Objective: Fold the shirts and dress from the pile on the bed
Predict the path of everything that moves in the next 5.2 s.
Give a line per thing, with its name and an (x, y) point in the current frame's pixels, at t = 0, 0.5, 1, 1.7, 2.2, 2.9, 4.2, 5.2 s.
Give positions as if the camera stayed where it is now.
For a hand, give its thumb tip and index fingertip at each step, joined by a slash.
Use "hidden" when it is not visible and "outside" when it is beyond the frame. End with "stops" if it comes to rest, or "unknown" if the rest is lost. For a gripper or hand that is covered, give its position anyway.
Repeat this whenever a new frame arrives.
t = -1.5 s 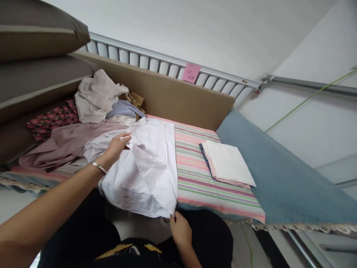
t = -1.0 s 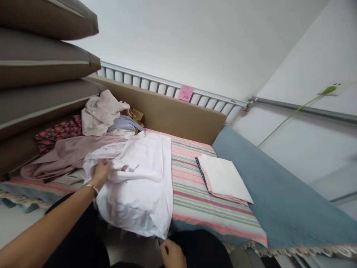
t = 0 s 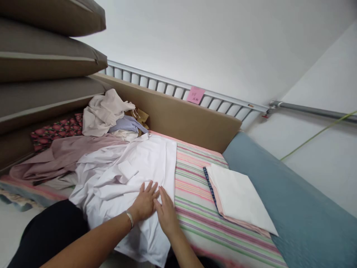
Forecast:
white long-sleeved shirt: (134, 186) (137, 186) (140, 186) (141, 183) (137, 188) (132, 191) (136, 189) (136, 188)
left hand: (160, 205)/(163, 190) (161, 204)/(164, 189) (162, 205)/(163, 189) (135, 178)/(134, 173) (120, 171)/(118, 167) (91, 145)/(89, 150) unknown
right hand: (159, 201)/(161, 189) (162, 178)/(163, 171) (167, 163)/(170, 159) (155, 208)/(158, 196) (154, 223)/(156, 207) stops

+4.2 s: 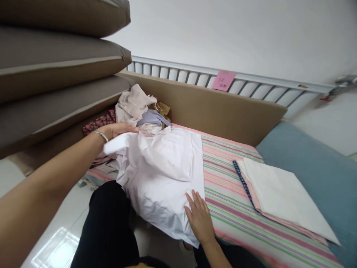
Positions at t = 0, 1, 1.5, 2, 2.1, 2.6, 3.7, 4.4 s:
white long-sleeved shirt: (166, 177) (166, 176) (165, 177) (165, 179) (168, 177) (183, 173) (183, 172) (178, 177)
right hand: (186, 207)/(186, 193) (186, 207)/(186, 194) (187, 206)/(186, 194) (170, 203)/(173, 190) (167, 203)/(174, 186) (186, 186)/(183, 192) (200, 188)/(196, 190) (199, 214)/(203, 220)

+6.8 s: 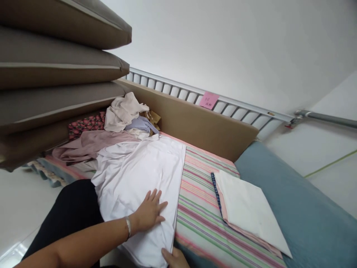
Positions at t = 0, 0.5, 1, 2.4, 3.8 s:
white long-sleeved shirt: (142, 186) (142, 184) (141, 183) (146, 181) (137, 178)
left hand: (163, 220)/(167, 202) (106, 191)/(109, 180) unknown

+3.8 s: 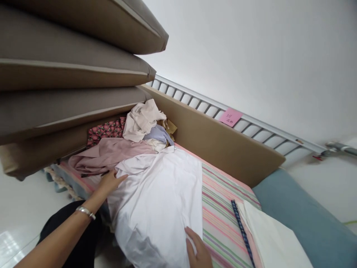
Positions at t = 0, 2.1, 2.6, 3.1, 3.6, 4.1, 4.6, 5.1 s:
white long-sleeved shirt: (159, 203) (177, 194) (176, 195) (170, 188) (171, 211) (172, 214) (174, 217) (173, 218)
right hand: (188, 239)/(185, 230) (185, 154)/(186, 151) (169, 151)/(172, 149) (165, 174)/(167, 172) (184, 183)/(184, 184) (186, 211)/(187, 214) (205, 200)/(204, 199) (182, 190)/(181, 186)

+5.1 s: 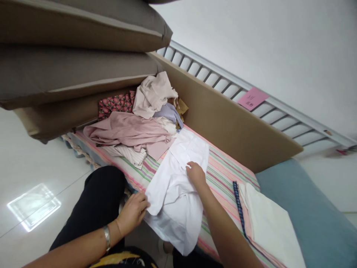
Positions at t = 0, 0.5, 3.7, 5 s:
right hand: (189, 166)/(188, 163) (208, 156)/(208, 156) (245, 178)/(248, 181) (239, 171)/(245, 174)

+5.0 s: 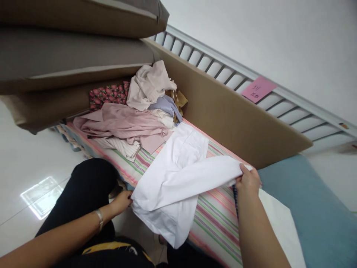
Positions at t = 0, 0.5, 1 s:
left hand: (129, 204)/(137, 201) (127, 205)/(133, 203) (160, 189)/(163, 185)
right hand: (236, 166)/(243, 169) (250, 179)/(257, 183) (256, 172)/(263, 178)

